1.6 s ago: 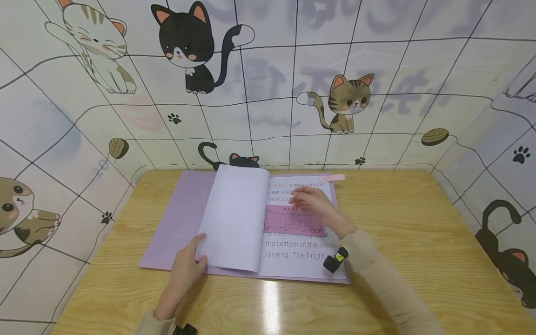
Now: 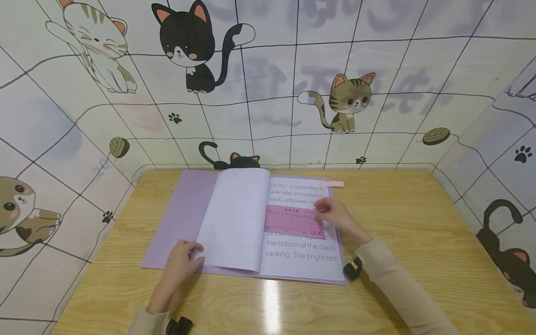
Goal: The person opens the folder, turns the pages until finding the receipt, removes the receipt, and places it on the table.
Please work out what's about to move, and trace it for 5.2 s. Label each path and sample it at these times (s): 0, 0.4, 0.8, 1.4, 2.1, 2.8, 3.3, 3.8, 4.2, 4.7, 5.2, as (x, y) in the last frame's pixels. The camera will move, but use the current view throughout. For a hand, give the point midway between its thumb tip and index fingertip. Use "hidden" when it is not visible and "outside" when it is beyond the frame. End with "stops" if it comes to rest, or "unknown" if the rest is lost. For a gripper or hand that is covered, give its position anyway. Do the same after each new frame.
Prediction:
pink paper receipt: (295, 222) (294, 222) (294, 223) (296, 222) (299, 215) (316, 213) (333, 211) (352, 212) (367, 216) (383, 222) (383, 229)
right hand: (319, 211) (317, 214) (317, 216) (319, 218) (323, 206) (340, 203) (357, 201) (378, 205) (392, 209) (406, 214) (406, 217)

